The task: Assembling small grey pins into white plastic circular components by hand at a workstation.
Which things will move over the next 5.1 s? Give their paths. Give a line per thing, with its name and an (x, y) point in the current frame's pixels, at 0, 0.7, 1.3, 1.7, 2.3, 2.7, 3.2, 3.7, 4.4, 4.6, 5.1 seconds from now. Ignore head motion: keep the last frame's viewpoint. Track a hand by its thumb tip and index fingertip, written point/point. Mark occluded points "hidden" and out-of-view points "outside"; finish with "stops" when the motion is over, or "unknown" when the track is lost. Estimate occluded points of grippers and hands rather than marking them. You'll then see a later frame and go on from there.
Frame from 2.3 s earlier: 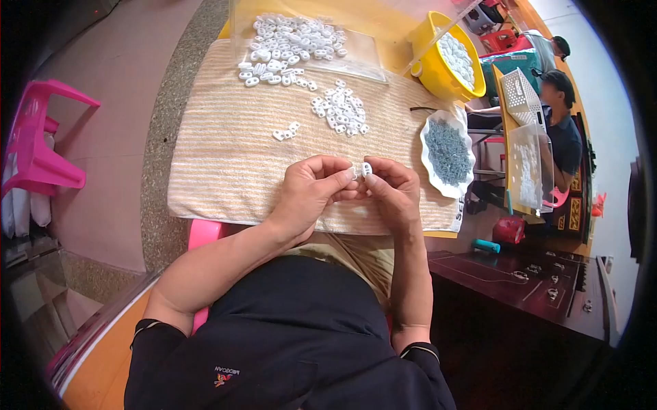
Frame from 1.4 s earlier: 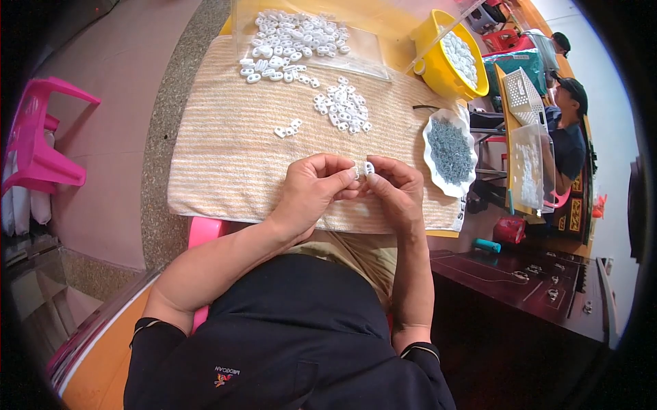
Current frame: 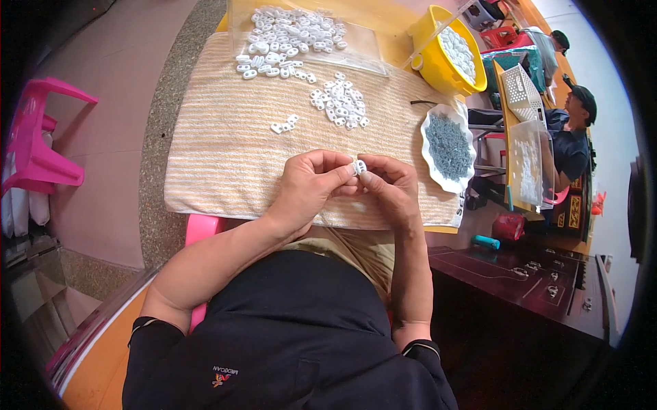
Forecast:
white two-hole plastic housing: (360, 167) (361, 169) (359, 171) (360, 173) (363, 175) (365, 176) (362, 183) (369, 181) hidden hidden hidden
left hand: (352, 167)/(354, 165) (351, 169)/(352, 166) (350, 170)/(351, 169) (351, 174)/(352, 170) (353, 175)/(354, 171) (358, 176)/(354, 177) (359, 184)/(354, 184) (360, 179)/(357, 182) (368, 201)/(368, 199) (369, 209)/(369, 205) (372, 207)/(368, 204)

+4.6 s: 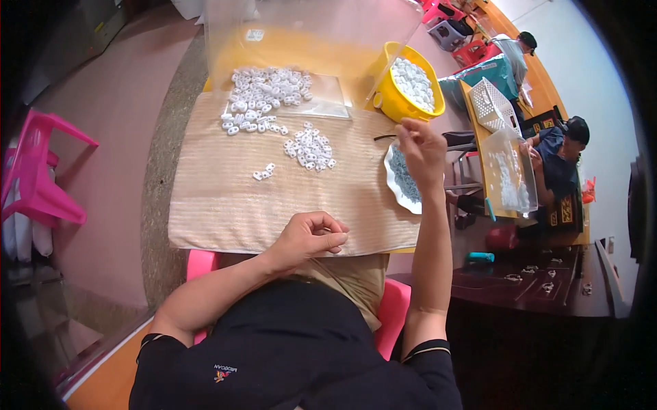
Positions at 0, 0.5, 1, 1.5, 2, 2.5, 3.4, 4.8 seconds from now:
small white plastic insert: hidden hidden hidden hidden hidden hidden (322, 189) (331, 213)
left hand: (342, 238)/(342, 235) (344, 236)/(342, 235) (346, 235)/(345, 235) (346, 233)/(345, 232) (345, 229)/(344, 228) (345, 226)/(344, 226) (318, 191)/(322, 190) (327, 213)/(330, 207)
right hand: (400, 129)/(402, 122) (336, 149)/(339, 138) (330, 148)/(328, 143) (330, 148)/(330, 145) (322, 134)/(320, 128) (323, 143)/(323, 142) (328, 193)/(329, 197) (401, 209)/(409, 198)

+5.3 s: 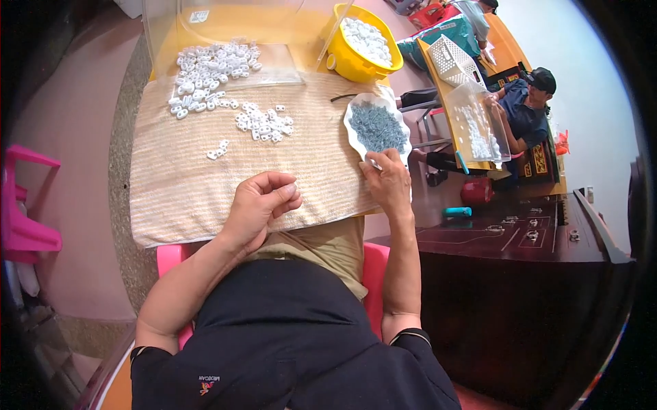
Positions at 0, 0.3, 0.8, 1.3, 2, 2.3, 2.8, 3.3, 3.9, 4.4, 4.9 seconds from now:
right hand: (366, 165)/(371, 157) (366, 164)/(370, 157) (364, 164)/(368, 161) (314, 190)/(315, 189) (309, 196)/(307, 193) (309, 191)/(305, 190) (314, 188)/(309, 187) (310, 188)/(306, 188) (309, 189)/(306, 190) stops

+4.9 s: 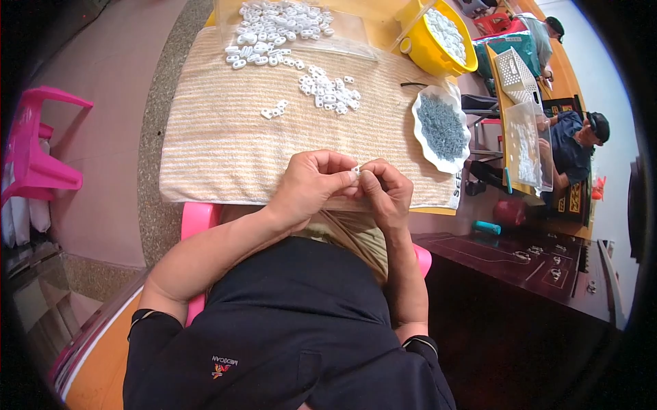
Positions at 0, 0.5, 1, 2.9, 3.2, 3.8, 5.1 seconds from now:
small white plastic insert: (356, 171) (355, 168) (357, 169) (339, 139) stops
small grey pin: (360, 172) (360, 170) (362, 172) (348, 138) (349, 138) (348, 142) hidden
white two-hole plastic housing: hidden hidden hidden hidden hidden (367, 123) (352, 151)
left hand: (352, 174)/(355, 167) (355, 172)/(357, 167) (355, 172)/(357, 166) (336, 142)/(338, 136) stops
right hand: (363, 173)/(359, 175) (364, 171)/(358, 172) (367, 172)/(361, 168) (339, 109)/(338, 99) (341, 105)/(343, 97) (371, 128)/(371, 122) (352, 158)/(348, 141)

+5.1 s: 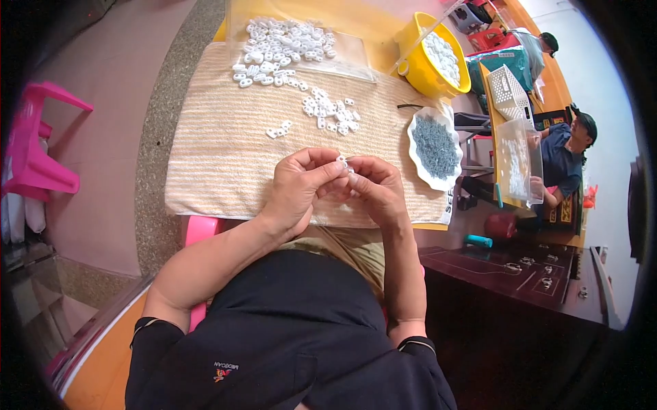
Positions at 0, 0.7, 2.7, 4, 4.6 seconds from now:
small white plastic insert: (341, 161) (342, 163) hidden (348, 176) (350, 179)
right hand: (351, 178)/(347, 161) (362, 168)/(357, 157) (359, 181)/(357, 161) (354, 186)/(352, 167) (358, 190)/(353, 170)

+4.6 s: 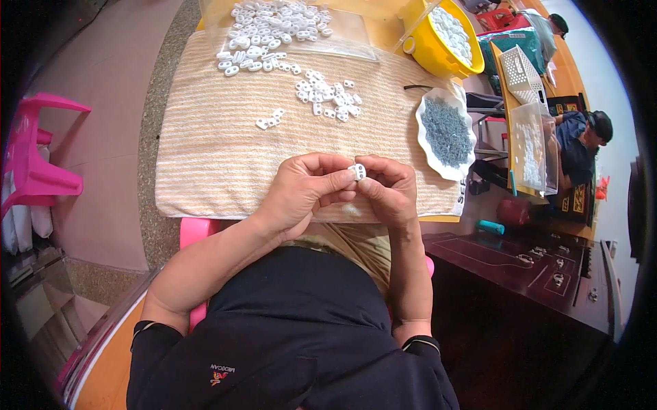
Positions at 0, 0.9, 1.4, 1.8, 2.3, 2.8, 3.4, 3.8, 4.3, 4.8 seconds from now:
small white plastic insert: (352, 171) (357, 185) hidden hidden hidden hidden hidden hidden hidden hidden
white two-hole plastic housing: (359, 172) (362, 186) (367, 180) (438, 103) hidden hidden hidden hidden hidden hidden
small white plastic insert: hidden hidden hidden hidden hidden hidden hidden (354, 110) (358, 159) (351, 169)
left hand: (347, 173)/(350, 166) (358, 185)/(352, 184) (355, 180)/(351, 181) (355, 178)/(354, 179) (357, 179)/(356, 178) (356, 174)/(354, 174) (357, 172)/(355, 172) (348, 162)/(347, 162) (347, 161)/(353, 162) (345, 160)/(352, 166)
right hand: (361, 183)/(356, 160) (364, 200)/(358, 175) (362, 194)/(360, 177) (437, 106)/(434, 97) (442, 53)/(442, 47) (358, 90)/(355, 81) (346, 93)/(345, 87) (358, 116)/(357, 113) (360, 165)/(359, 154) (353, 178)/(354, 165)

